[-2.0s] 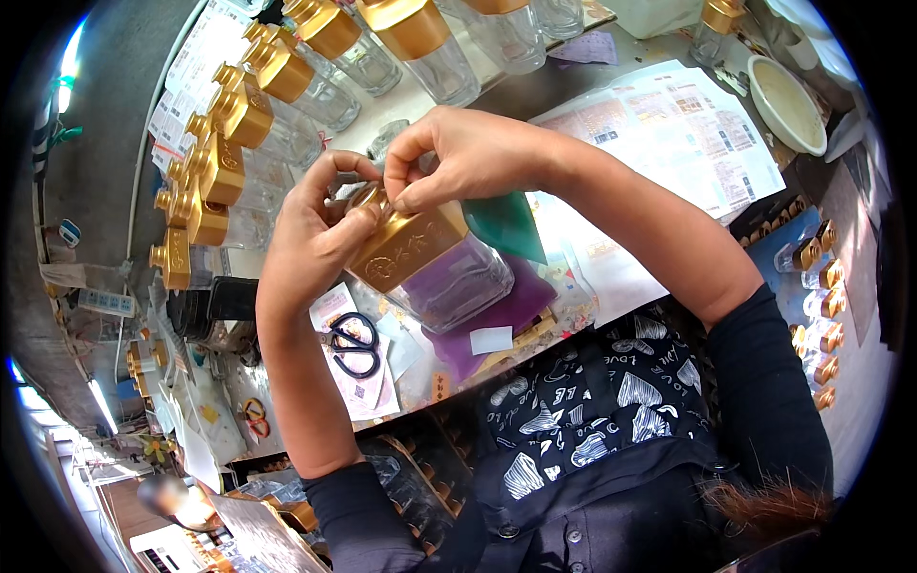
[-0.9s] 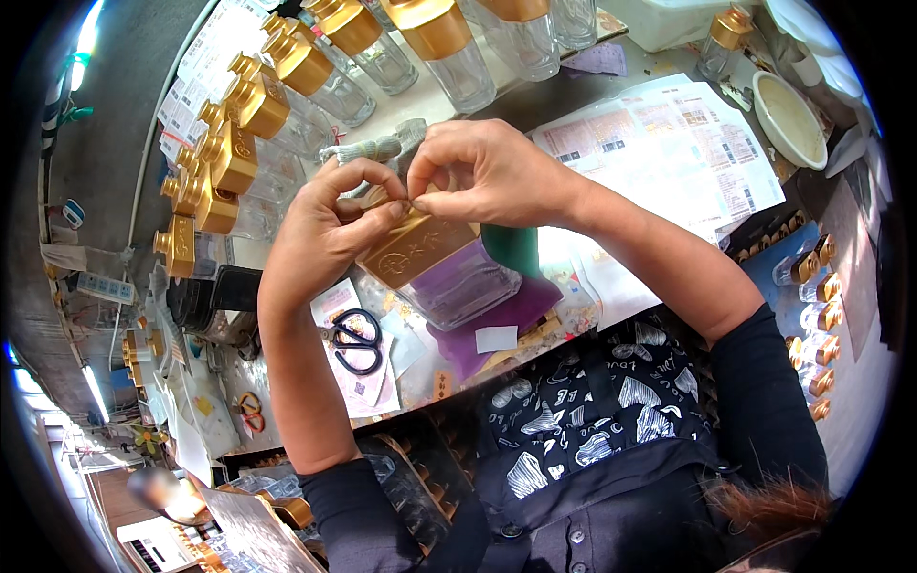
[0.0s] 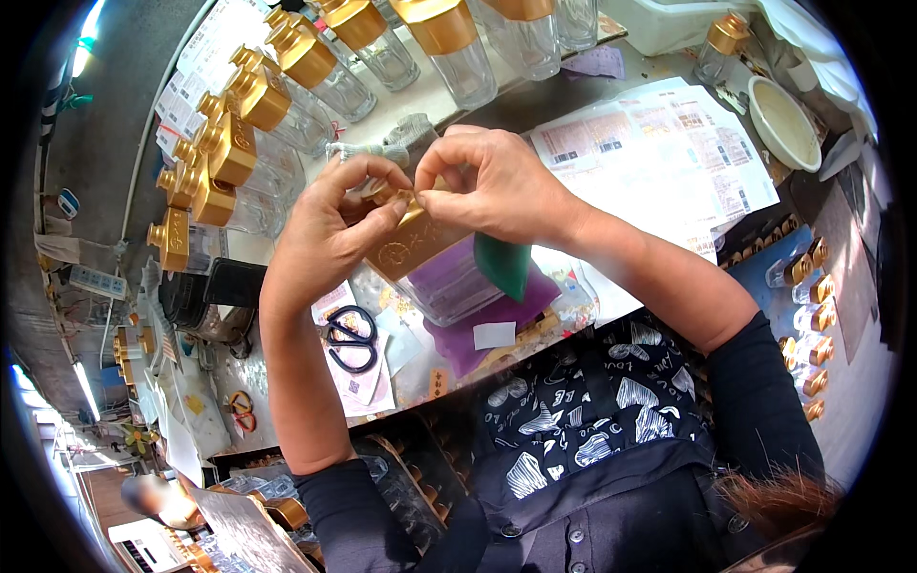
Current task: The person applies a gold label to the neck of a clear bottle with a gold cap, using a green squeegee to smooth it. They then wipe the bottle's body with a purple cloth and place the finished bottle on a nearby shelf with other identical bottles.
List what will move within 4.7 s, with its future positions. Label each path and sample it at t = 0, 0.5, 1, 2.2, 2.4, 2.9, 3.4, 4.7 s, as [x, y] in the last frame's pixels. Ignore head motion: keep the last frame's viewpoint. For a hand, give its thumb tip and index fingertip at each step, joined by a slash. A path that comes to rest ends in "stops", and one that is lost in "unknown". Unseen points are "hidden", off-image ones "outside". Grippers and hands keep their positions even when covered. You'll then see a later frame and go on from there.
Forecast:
clear glass bottle with gold top: [437, 254] [433, 255] [433, 253] [431, 252] [433, 252] [434, 253] [436, 253] [420, 242]
green squeegee: [503, 264] [501, 265] [496, 266] [495, 263] [495, 261] [517, 235] [516, 230] [781, 158]
grey cloth finger sleeve: [367, 150] [368, 152] [368, 151] [368, 152] [368, 151] [361, 166] [358, 177] [375, 167]
left hand: [401, 204]/[401, 190] [401, 201]/[395, 185] [400, 198]/[394, 185] [398, 195]/[392, 186] [397, 193]/[392, 188] [365, 192]/[364, 144] [361, 205]/[355, 156] [362, 205]/[357, 170]
right hand: [431, 202]/[436, 191] [427, 200]/[430, 192] [423, 199]/[425, 189] [425, 199]/[424, 189] [425, 198]/[426, 184] [431, 179]/[436, 180] [421, 196]/[437, 192] [768, 137]/[774, 135]

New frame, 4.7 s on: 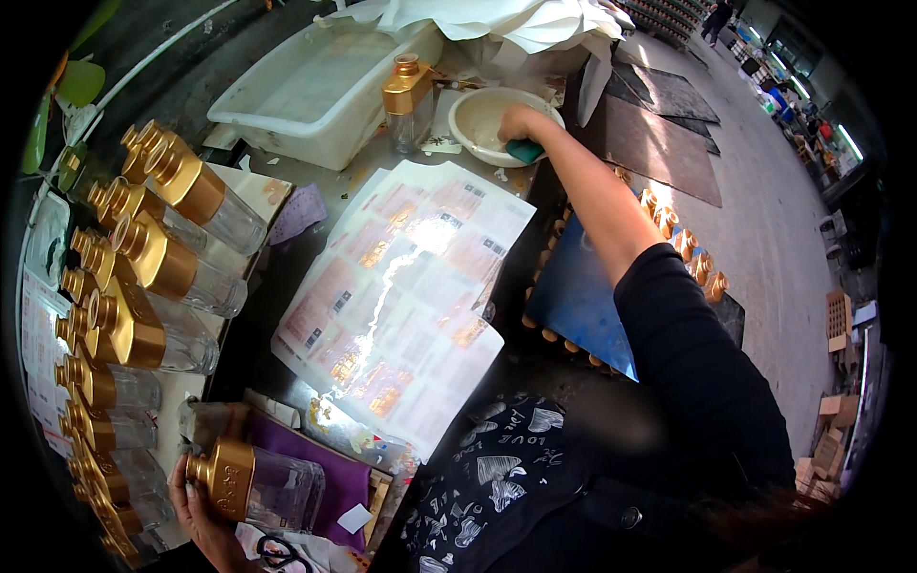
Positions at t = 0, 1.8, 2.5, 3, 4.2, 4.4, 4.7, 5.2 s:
green squeegee: [524, 149] [282, 408] [275, 407] [277, 412] [281, 416] [280, 419] [278, 413] [282, 409]
left hand: [203, 488]/[183, 455] [209, 476]/[199, 457] [214, 477]/[201, 458] [214, 483]/[200, 464] [204, 484]/[201, 467] [201, 479]/[201, 461] stops
right hand: [501, 142]/[507, 134] [206, 440]/[224, 430] [219, 453]/[232, 442] [210, 448]/[228, 447] [215, 451]/[233, 440] [214, 450]/[232, 442] [218, 457]/[233, 442] [211, 451]/[231, 444]

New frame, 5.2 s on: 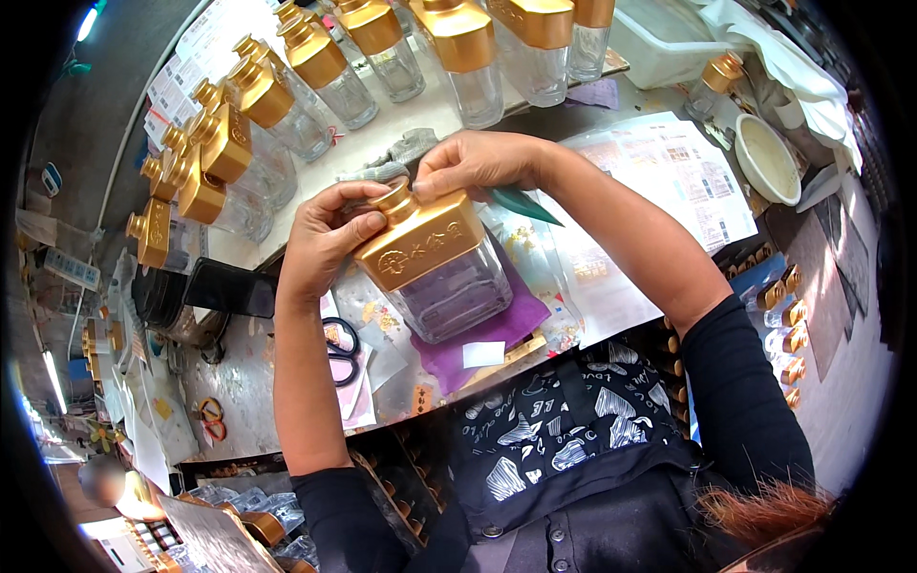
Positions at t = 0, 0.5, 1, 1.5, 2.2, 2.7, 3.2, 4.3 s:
green squeegee: [526, 205] [532, 220] [541, 240] [530, 250] [531, 263] stops
grey cloth finger sleeve: [371, 172] [369, 170] [366, 171] [326, 183] [385, 175] [349, 232] [359, 218] [352, 191]
left hand: [379, 216]/[381, 191] [380, 211]/[382, 187] [374, 208]/[380, 185] [327, 206]/[329, 176] [389, 210]/[438, 169] [333, 264]/[372, 224] [340, 253]/[343, 181] [389, 197]/[377, 165]
right hand: [413, 188]/[428, 202] [430, 173]/[432, 194] [434, 200]/[470, 223] [430, 201]/[464, 223] [425, 221]/[458, 226] [427, 206]/[460, 227] [433, 207]/[460, 225] [431, 202]/[451, 222]

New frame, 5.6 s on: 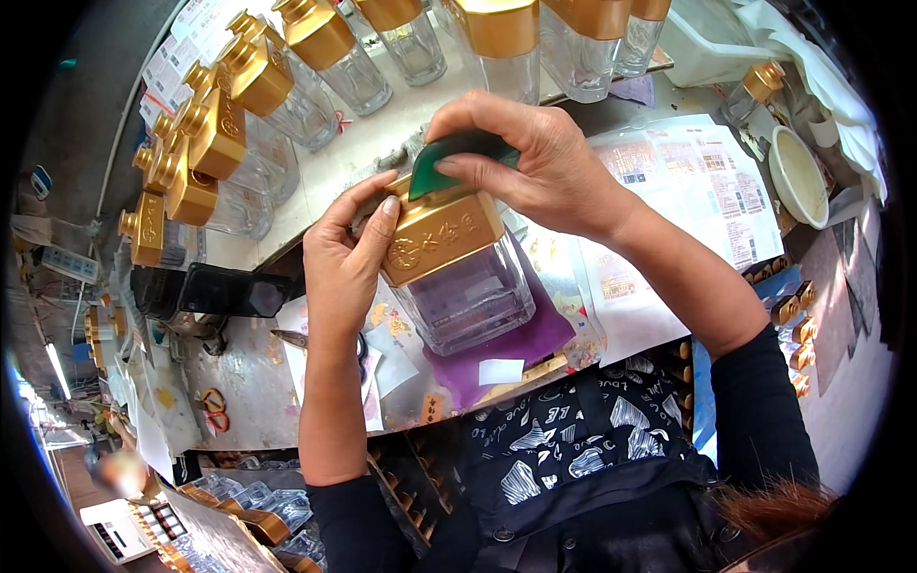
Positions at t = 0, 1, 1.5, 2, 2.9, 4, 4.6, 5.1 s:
clear glass bottle with gold top: [450, 264] [449, 262] [449, 261] [442, 265] [442, 265] [460, 276] [462, 279] [462, 284]
green squeegee: [451, 158] [443, 213] [481, 180] [547, 286] [541, 413] [540, 224] [543, 217] [545, 214]
grey cloth finger sleeve: hidden hidden hidden [370, 233] [453, 318] [406, 177] stops
left hand: [394, 203]/[393, 176] [391, 203]/[393, 178] [377, 207]/[377, 181] [334, 267]/[305, 205] [450, 528]/[362, 365] [410, 211]/[413, 180] [418, 216]/[419, 184] [418, 220]/[419, 188]
right hand: [450, 170]/[442, 141] [490, 217]/[470, 210] [501, 187]/[493, 160] [492, 211]/[485, 211] [469, 380]/[456, 354] [456, 195]/[475, 211] [445, 229]/[493, 220] [444, 230]/[490, 221]

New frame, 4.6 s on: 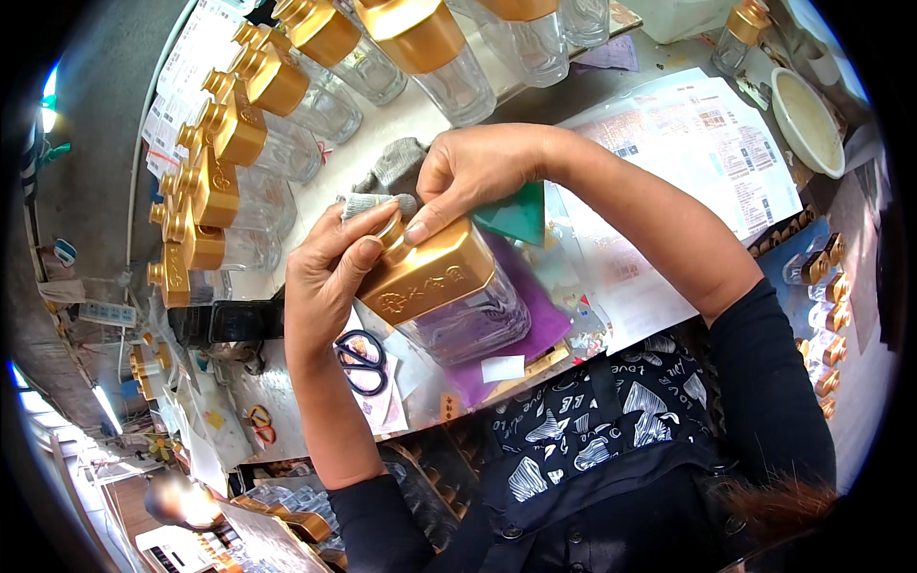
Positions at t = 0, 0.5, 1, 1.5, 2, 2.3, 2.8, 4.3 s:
green squeegee: [516, 215] [516, 212] [515, 216] [517, 218] [541, 232] [537, 272] [539, 275] [523, 384]
grey cloth finger sleeve: [378, 203] [378, 206] [375, 205] [375, 205] [377, 194] [369, 196] [292, 209] [394, 336]
left hand: [386, 240]/[388, 206] [386, 243]/[389, 210] [385, 238]/[389, 206] [387, 238]/[390, 205] [380, 219]/[388, 195] [357, 226]/[353, 186] [280, 226]/[254, 198] [356, 374]/[340, 295]
right hand: [418, 244]/[468, 226] [416, 246]/[466, 227] [417, 241]/[453, 227] [415, 238]/[454, 226] [434, 208]/[456, 221] [445, 245]/[465, 239] [443, 249]/[441, 226] [437, 331]/[428, 313]

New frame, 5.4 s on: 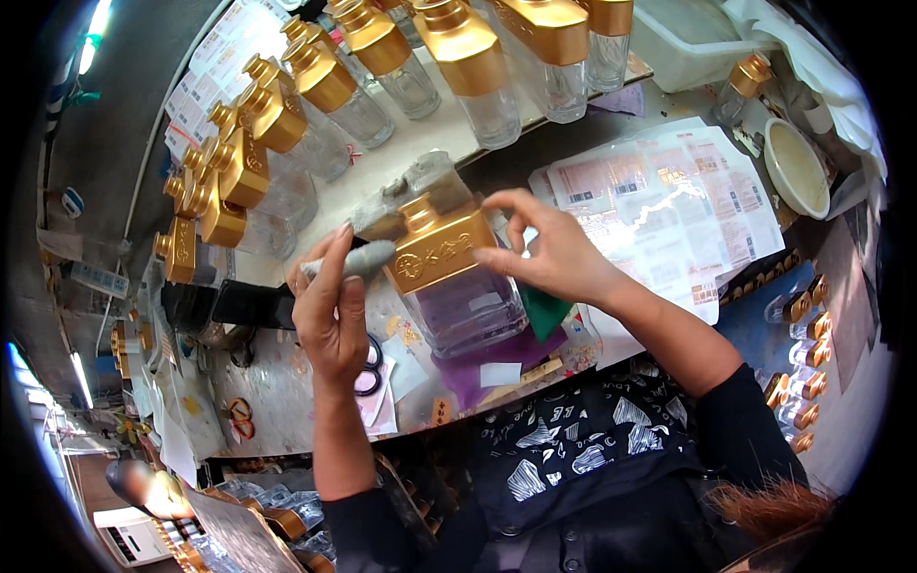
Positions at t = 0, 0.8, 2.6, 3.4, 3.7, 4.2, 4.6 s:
green squeegee: [543, 308] [553, 231] [446, 219] [437, 232] [496, 191] [550, 309] [544, 309]
grey cloth finger sleeve: [358, 259] [342, 187] [377, 186] [375, 187] [371, 194] [377, 210] [378, 209]
left hand: [358, 278]/[343, 231] [363, 203]/[370, 189] [408, 219]/[417, 205] [405, 223]/[410, 214] [398, 233]/[402, 218] [420, 254]/[398, 247] [416, 242]/[393, 248]
right hand: [484, 264]/[489, 217] [549, 175]/[529, 205] [479, 221]/[455, 214] [477, 228]/[457, 228] [497, 167]/[489, 180] [476, 291]/[486, 274] [470, 289]/[486, 277]

